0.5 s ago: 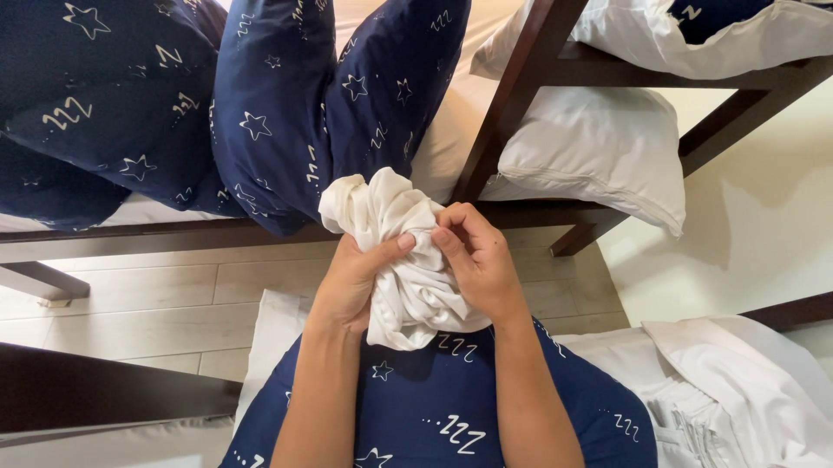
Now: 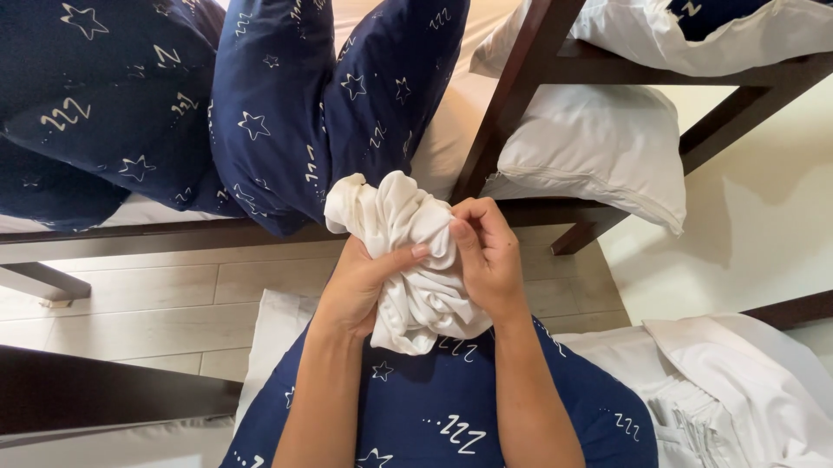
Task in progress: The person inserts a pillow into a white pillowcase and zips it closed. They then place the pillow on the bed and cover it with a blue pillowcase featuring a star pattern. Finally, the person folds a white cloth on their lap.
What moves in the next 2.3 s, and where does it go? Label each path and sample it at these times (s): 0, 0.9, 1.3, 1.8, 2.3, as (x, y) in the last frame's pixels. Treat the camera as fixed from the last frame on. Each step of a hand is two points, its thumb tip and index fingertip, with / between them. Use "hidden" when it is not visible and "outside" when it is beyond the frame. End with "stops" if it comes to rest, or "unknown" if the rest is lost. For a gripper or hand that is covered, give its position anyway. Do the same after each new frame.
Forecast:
white pillowcase: (406, 260) (426, 254) (418, 242) (442, 238) (411, 213)
left hand: (423, 248)/(421, 213) (426, 253)/(421, 212) (370, 216)/(380, 192) (457, 278)/(443, 214) (352, 207)/(375, 188)
right hand: (455, 222)/(456, 226) (519, 194)/(505, 216) (570, 188)/(516, 172) (536, 189)/(513, 175) (512, 210)/(505, 166)

